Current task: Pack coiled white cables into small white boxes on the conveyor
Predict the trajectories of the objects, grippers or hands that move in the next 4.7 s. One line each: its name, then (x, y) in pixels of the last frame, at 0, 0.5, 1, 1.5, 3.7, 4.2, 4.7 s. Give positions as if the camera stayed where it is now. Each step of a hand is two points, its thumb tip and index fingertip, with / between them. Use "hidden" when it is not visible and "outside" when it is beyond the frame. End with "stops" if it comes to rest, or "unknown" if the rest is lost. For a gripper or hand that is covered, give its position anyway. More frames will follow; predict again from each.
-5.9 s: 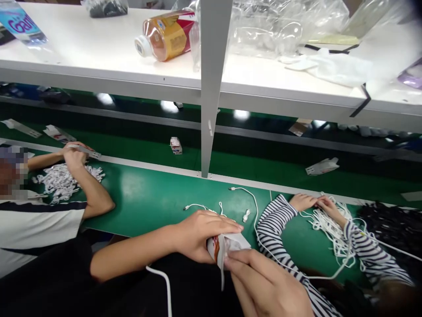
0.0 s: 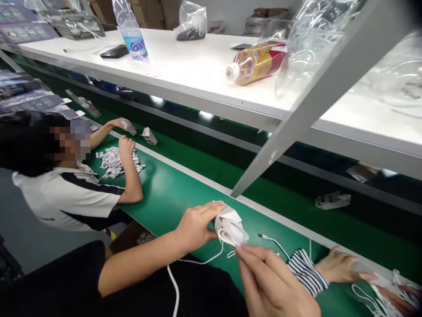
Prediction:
small white box: (230, 226) (236, 248) (241, 251) (242, 245) (318, 190) stops
coiled white cable: (228, 236) hidden hidden hidden (243, 232) (249, 243) (228, 257)
left hand: (224, 227)/(228, 207) (230, 264)/(242, 242) (242, 272)/(243, 236) (238, 250)/(247, 233) unknown
right hand: (242, 260)/(232, 249) (242, 280)/(241, 243) (256, 308)/(261, 267) (278, 280)/(268, 257) (249, 232)/(250, 234) (253, 247)/(251, 243) (233, 268)/(229, 258)

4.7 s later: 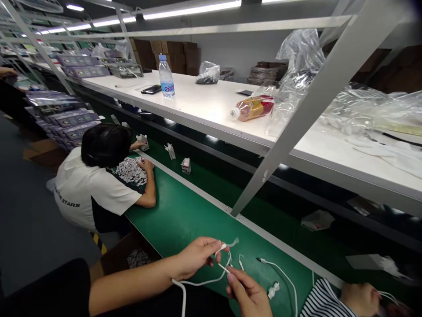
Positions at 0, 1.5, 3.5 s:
small white box: (186, 165) (186, 165) (207, 210)
coiled white cable: (226, 264) (235, 269) (222, 242)
left hand: (225, 243)/(229, 254) (230, 275)/(229, 278) (208, 227)/(210, 205)
right hand: (229, 274)/(226, 269) (239, 265)/(238, 261) (223, 248)/(225, 249)

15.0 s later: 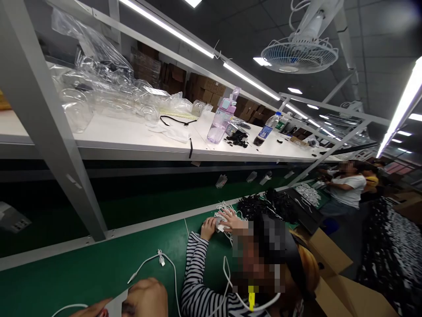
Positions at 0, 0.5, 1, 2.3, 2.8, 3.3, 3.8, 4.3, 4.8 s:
small white box: (117, 306) (122, 312) outside hidden (192, 187) stops
right hand: outside/(120, 315) (133, 315)/(127, 307) outside (213, 216)/(217, 217) (202, 225)/(204, 228) unknown

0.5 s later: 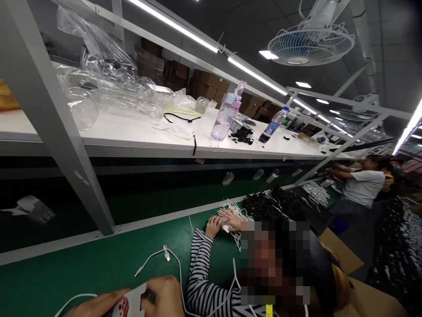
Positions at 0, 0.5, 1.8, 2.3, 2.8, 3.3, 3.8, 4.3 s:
small white box: (129, 305) (134, 316) hidden (196, 185) stops
right hand: (139, 307)/(133, 300) outside (217, 213)/(221, 215) (206, 223)/(208, 226) unknown

